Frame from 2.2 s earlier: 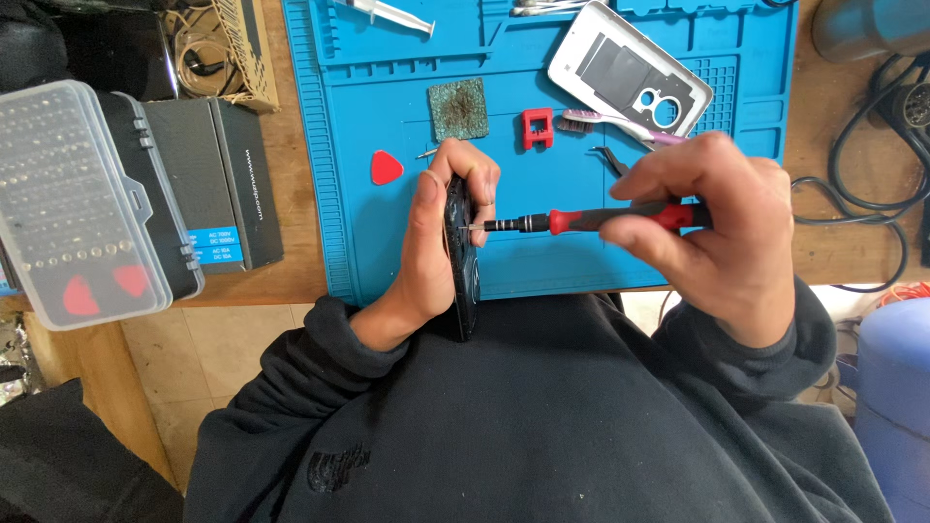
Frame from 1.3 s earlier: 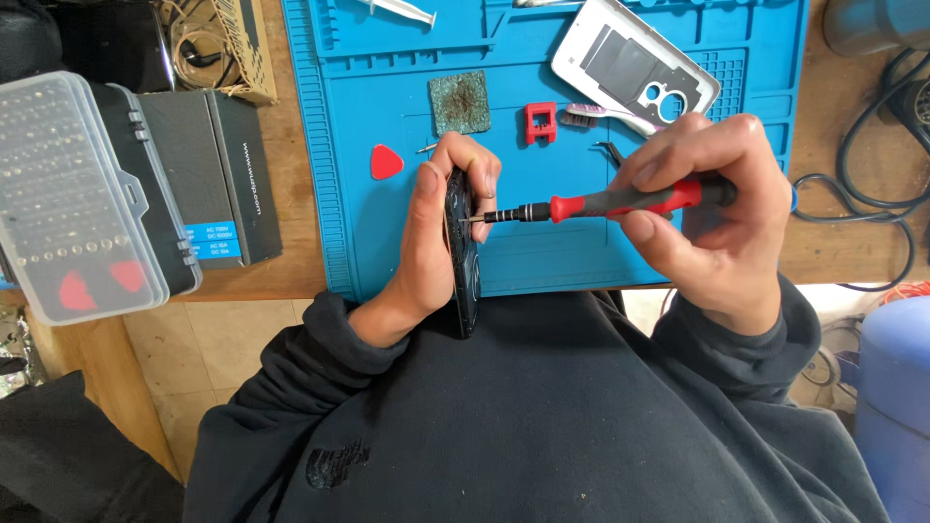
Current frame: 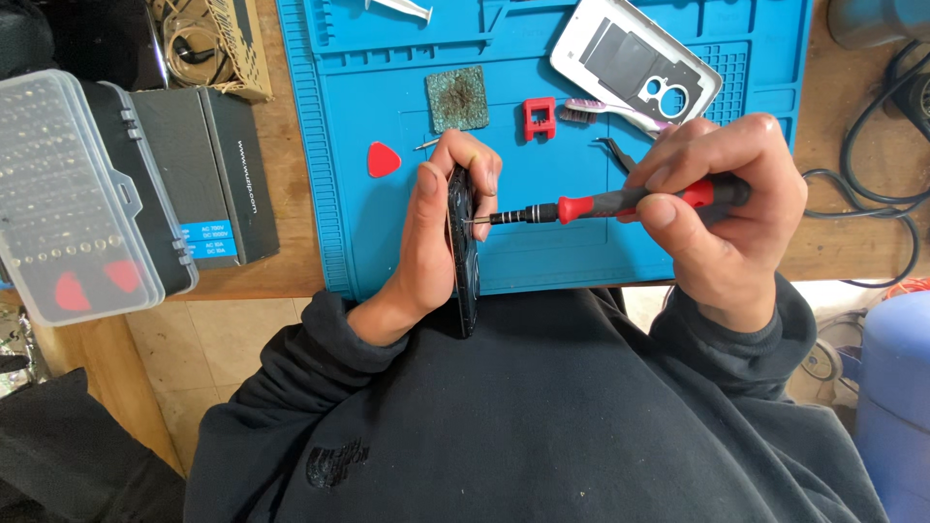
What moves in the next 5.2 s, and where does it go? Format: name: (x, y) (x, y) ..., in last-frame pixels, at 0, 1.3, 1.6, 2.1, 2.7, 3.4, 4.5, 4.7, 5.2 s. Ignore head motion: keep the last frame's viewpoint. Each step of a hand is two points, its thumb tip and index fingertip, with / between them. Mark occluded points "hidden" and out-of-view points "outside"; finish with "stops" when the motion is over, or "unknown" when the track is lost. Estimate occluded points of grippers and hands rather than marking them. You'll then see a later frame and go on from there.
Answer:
black Motorola phone: (462, 251) (482, 234) (555, 254) (483, 230) (526, 228) (523, 215) stops
red and gray screwdriver: (613, 203) (691, 175) (713, 160) (647, 179) (578, 194) (526, 225) (417, 178) (409, 176) (402, 175)
black curved tweezers: (620, 157) (620, 157) (620, 157) (620, 157) (620, 157) (620, 157) (620, 157) (635, 181) (659, 218)
left hand: (426, 170)/(485, 193) (448, 222)/(468, 201) (526, 251)/(546, 244) (446, 238)/(452, 232) (506, 258)/(516, 215) (473, 251)/(462, 222) (365, 163)/(396, 121) (361, 163)/(391, 129) (369, 164)/(391, 136)
right hand: (648, 199)/(675, 178) (770, 167)/(765, 155) (798, 147)/(784, 140) (712, 174)/(705, 164) (550, 253)/(564, 170) (490, 251)/(517, 221) (645, 180)/(664, 172) (649, 179)/(666, 190) (654, 220)/(664, 210)

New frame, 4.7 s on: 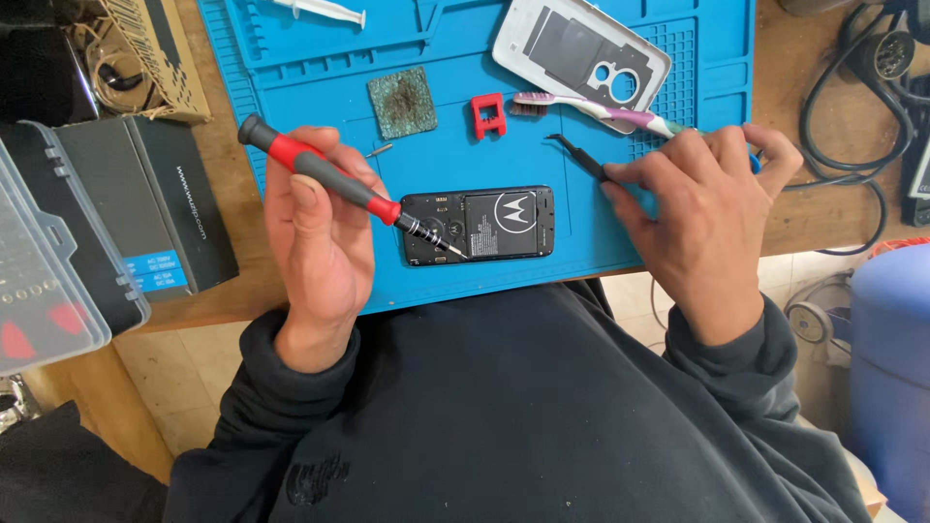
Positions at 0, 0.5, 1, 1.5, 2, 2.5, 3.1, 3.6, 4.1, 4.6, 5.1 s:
red and gray screwdriver: (353, 190) (343, 190) (338, 186) stops
black curved tweezers: (596, 170) (615, 205) (542, 255) (520, 263) (510, 260) (579, 192) (522, 247) (506, 258) stops
right hand: (607, 169)/(624, 178) (613, 211)/(623, 199) (581, 252)/(583, 257) (563, 262)/(562, 257) (548, 263)/(546, 258) (601, 206)/(630, 200) (541, 249)/(542, 231) (529, 257)/(533, 247) (521, 258)/(526, 249) stops

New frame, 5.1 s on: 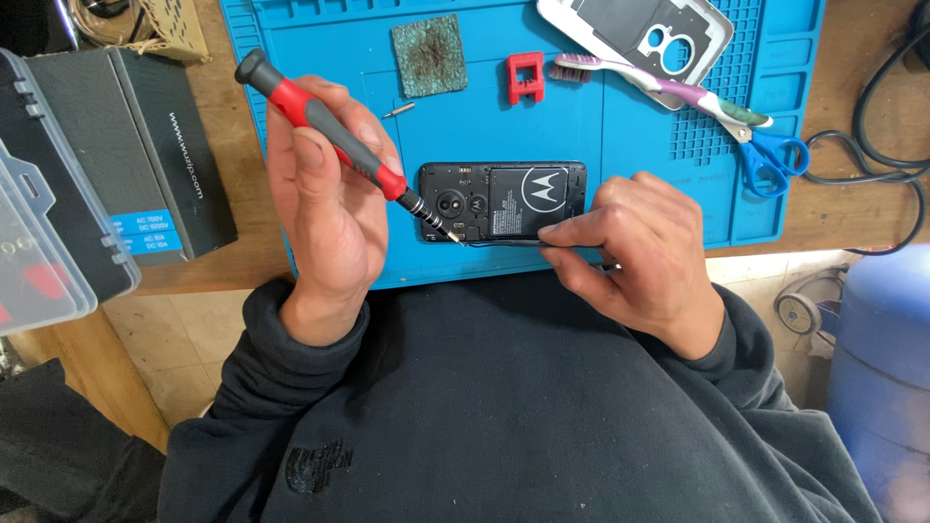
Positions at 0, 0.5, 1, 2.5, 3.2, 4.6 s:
black Motorola phone: (503, 200) (503, 200) (503, 200) (503, 200) (503, 200) (490, 217)
red and gray screwdriver: (350, 147) (351, 148) (353, 149) (356, 154) (355, 154) (578, 267)
black curved tweezers: (535, 243) (537, 250) (534, 245) (613, 120) (615, 121) (645, 173)
left hand: (303, 137)/(342, 104) (306, 138)/(341, 102) (312, 141)/(343, 105) (312, 138)/(344, 107) (309, 140)/(343, 106) (465, 253)/(466, 168)
right hand: (547, 244)/(556, 237) (551, 250)/(559, 239) (546, 246)/(555, 235) (623, 123)/(633, 123) (631, 122)/(637, 121) (513, 226)/(515, 208)

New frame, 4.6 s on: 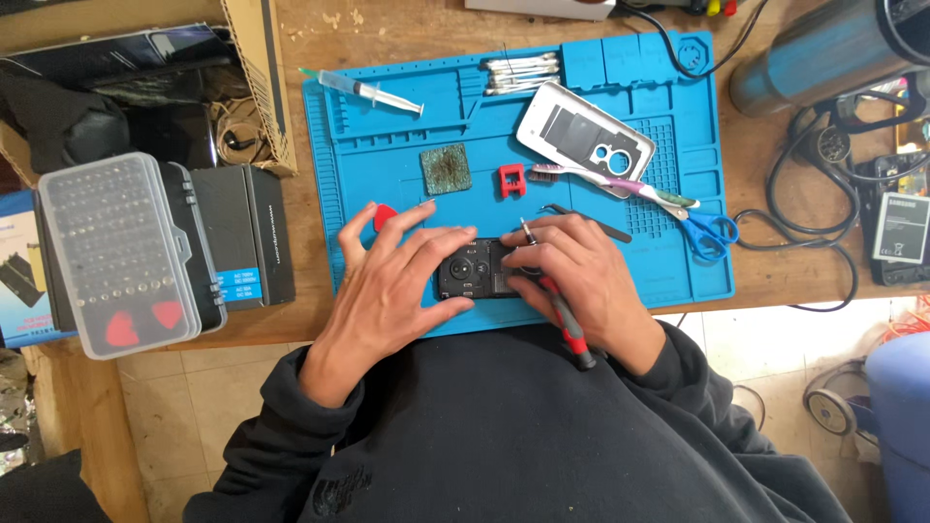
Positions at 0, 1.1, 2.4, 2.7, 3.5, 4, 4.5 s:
black Motorola phone: (491, 269) (521, 256) (469, 279) stops
red and gray screwdriver: (559, 302) (604, 283) (582, 287) (587, 286) (588, 292) (583, 296) (582, 299)
left hand: (474, 302)/(472, 235) (464, 332)/(472, 305) (394, 261)/(472, 209) (406, 236)/(468, 199) (418, 224)/(463, 189) stops
right hand: (508, 273)/(509, 260) (546, 248)/(575, 249) (504, 282)/(540, 263) (513, 273)/(552, 252) (511, 283)/(550, 257) (509, 285)/(548, 264) (506, 286)/(547, 263)

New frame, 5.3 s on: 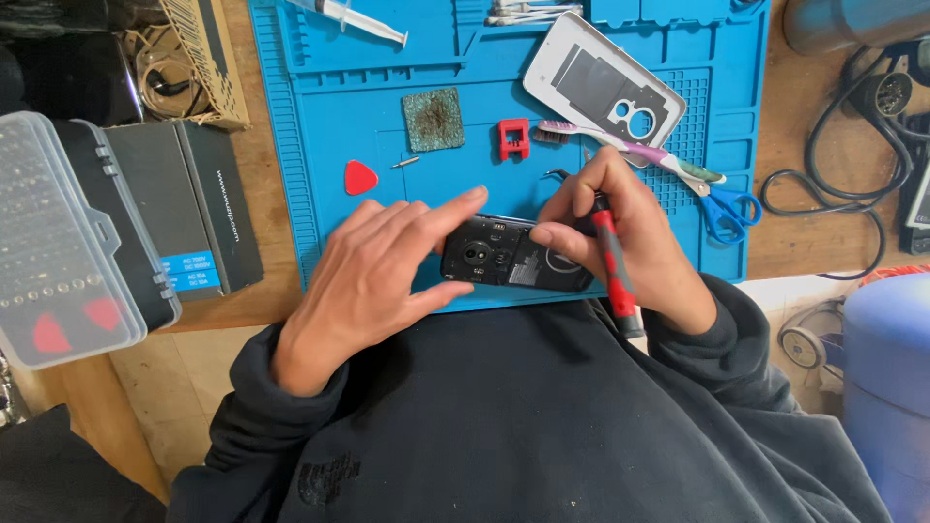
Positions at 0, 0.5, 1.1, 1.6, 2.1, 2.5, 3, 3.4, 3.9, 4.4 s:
black Motorola phone: (517, 256) (510, 233) stops
red and gray screwdriver: (612, 254) (680, 239) (670, 222) (567, 217) (560, 211) (548, 212) (496, 225) (499, 232) (502, 242) (490, 245)
left hand: (472, 285)/(477, 193) (476, 270)/(457, 198) (475, 267)/(460, 185) (478, 264)/(459, 187) (477, 265)/(458, 194) (477, 265)/(459, 194) (483, 264)/(463, 189) (478, 254)/(455, 239) (500, 266)/(506, 267) (499, 254)/(481, 267)
right hand: (537, 231)/(588, 214) (634, 227)/(601, 181) (621, 247)/(644, 208) (566, 234)/(610, 186) (563, 220)/(604, 182) (553, 222)/(591, 186) (508, 250)/(485, 214) (490, 398)/(392, 207) (742, 286)/(824, 108) (677, 253)/(739, 154)

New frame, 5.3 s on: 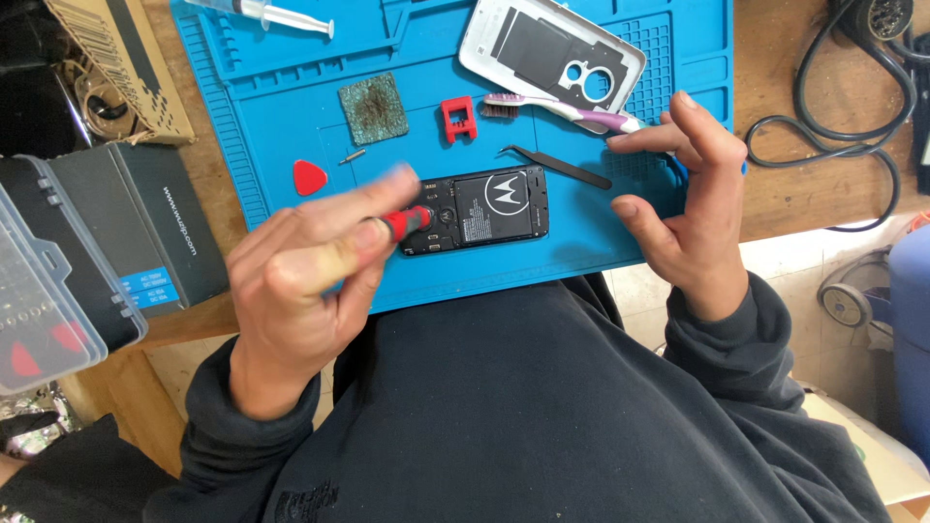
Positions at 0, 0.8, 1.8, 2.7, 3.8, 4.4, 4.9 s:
left hand: (386, 230)/(361, 242) (440, 214)/(440, 217) (426, 220)/(370, 206) (429, 221)/(408, 209) (423, 249)/(373, 168) (252, 204)/(276, 148) (289, 179)/(293, 162)
right hand: (620, 203)/(681, 107) (612, 197)/(678, 108) (405, 167)/(405, 195) (388, 244)/(392, 198) (399, 214)/(415, 202) (359, 213)/(434, 208) (426, 205)/(400, 210)

